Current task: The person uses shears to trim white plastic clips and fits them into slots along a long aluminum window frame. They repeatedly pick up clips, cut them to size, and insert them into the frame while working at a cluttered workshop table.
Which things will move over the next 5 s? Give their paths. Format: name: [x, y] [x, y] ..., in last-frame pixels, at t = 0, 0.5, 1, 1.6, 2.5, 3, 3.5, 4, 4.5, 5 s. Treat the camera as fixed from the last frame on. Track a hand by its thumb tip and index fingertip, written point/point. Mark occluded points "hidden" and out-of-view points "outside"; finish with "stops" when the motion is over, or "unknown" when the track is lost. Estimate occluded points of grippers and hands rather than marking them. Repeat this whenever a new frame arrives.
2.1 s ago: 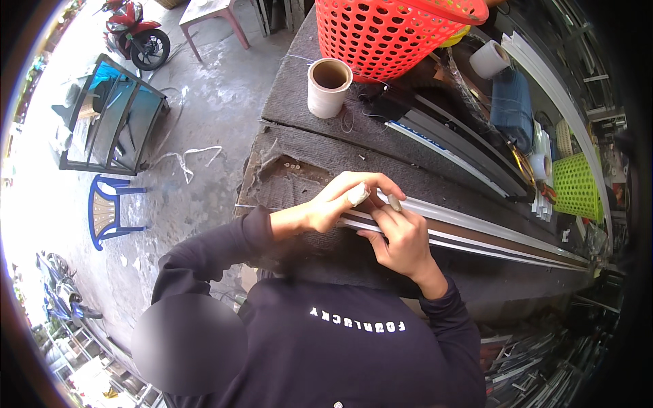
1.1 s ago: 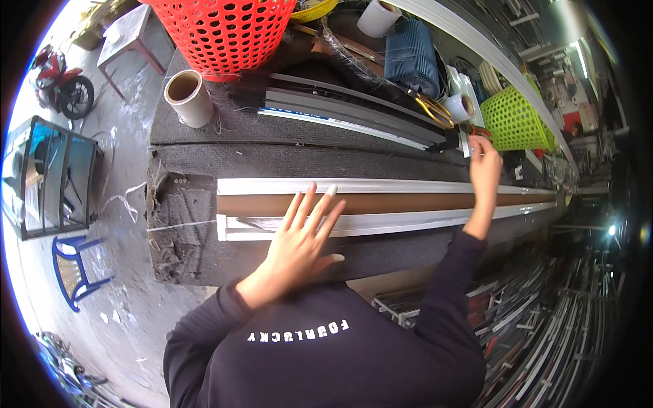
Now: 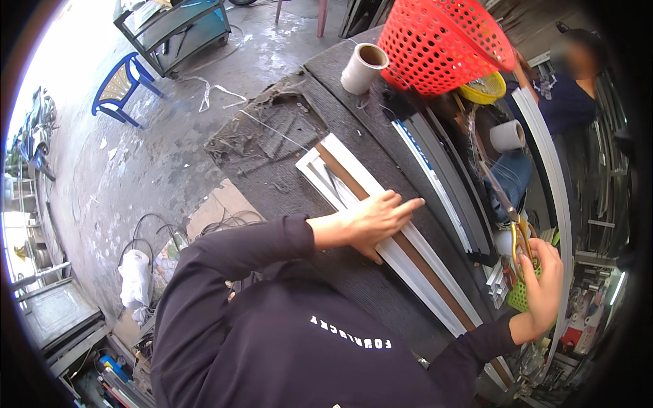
yellow-handled shears: [514, 220] [374, 142] [338, 236] [340, 228] [296, 88] [292, 93] [297, 65] [396, 148] [386, 151] [386, 151]
left hand: [373, 255]/[405, 212] [354, 247]/[378, 204] [305, 190]/[308, 161] [248, 155]/[263, 141] [355, 203]/[352, 196] [353, 208]/[349, 205] [344, 203]/[342, 211] [302, 144]/[307, 141] [328, 113]/[330, 128] [341, 129]/[344, 136]
right hand: [521, 257]/[526, 244] [389, 164]/[398, 163] [341, 228]/[355, 229] [342, 215]/[352, 209] [327, 110]/[342, 105] [329, 119]/[353, 121] [325, 76]/[329, 89] [402, 175]/[409, 162] [383, 190]/[383, 199] [388, 188]/[383, 203]

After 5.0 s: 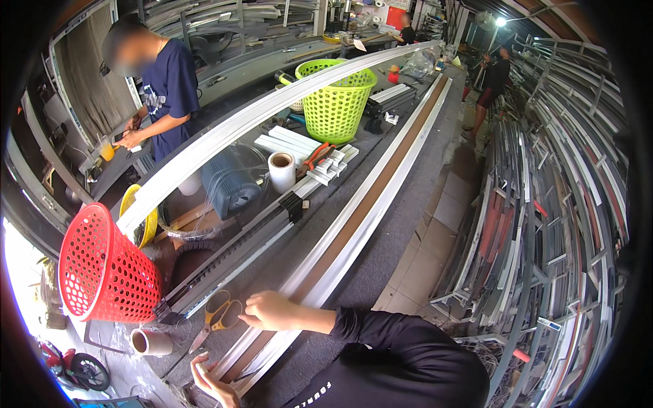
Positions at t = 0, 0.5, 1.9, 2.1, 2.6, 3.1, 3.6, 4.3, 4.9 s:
left hand: [200, 364]/[207, 356] [199, 357]/[209, 348] [338, 238]/[315, 200] [334, 233]/[307, 204] [415, 135]/[399, 137] [477, 148]/[475, 148] [473, 135]/[474, 135] [461, 98]/[462, 95] [454, 86]/[453, 82]
right hand: [242, 318]/[257, 318] [238, 317]/[256, 317] [467, 246]/[468, 250] [458, 229]/[460, 233] [441, 209]/[443, 214] [469, 189]/[471, 194] [478, 161]/[479, 166] [470, 129]/[470, 133] [482, 67]/[480, 65]

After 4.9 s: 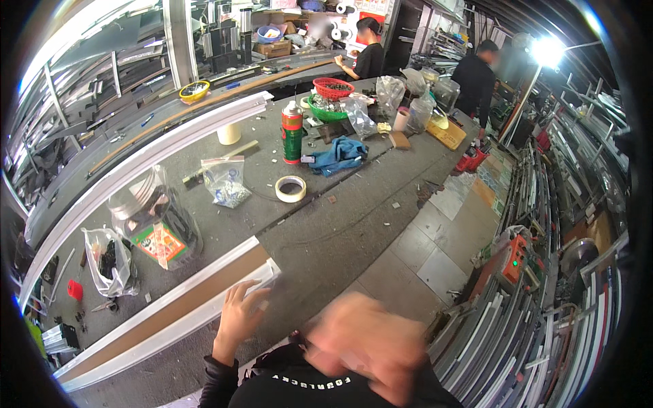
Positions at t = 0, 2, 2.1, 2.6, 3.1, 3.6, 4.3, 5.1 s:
left hand: [265, 306]/[268, 291] [252, 248]/[247, 247] [252, 249]/[247, 247] [248, 256]/[245, 260] [247, 258]/[236, 250] [245, 259]/[238, 255] [246, 263]/[240, 258] [311, 177]/[298, 169]
right hand: [350, 371]/[338, 354] [282, 233]/[261, 219] [275, 228]/[257, 213] [272, 224]/[263, 209] [268, 229]/[260, 217] [267, 232]/[260, 218] [266, 242]/[257, 229] [272, 237]/[264, 226]

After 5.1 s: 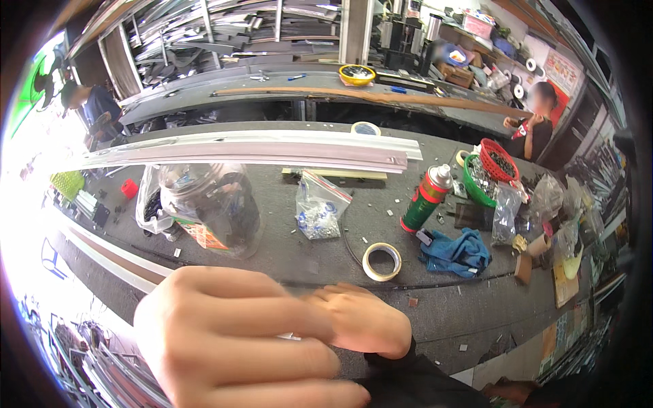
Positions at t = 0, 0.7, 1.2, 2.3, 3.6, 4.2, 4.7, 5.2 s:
left hand: outside/[331, 379] [347, 397]/[359, 370] [345, 392]/[368, 380] [251, 379]/[432, 373] [257, 400]/[432, 374] [260, 401]/[455, 360] outside/[433, 363] outside/[449, 351]
right hand: [298, 334]/[307, 306] [332, 320]/[313, 280] [330, 323]/[310, 279] [335, 322]/[311, 281] [340, 314]/[314, 277] [339, 316]/[316, 278] [335, 313]/[314, 277] [341, 313]/[322, 275]

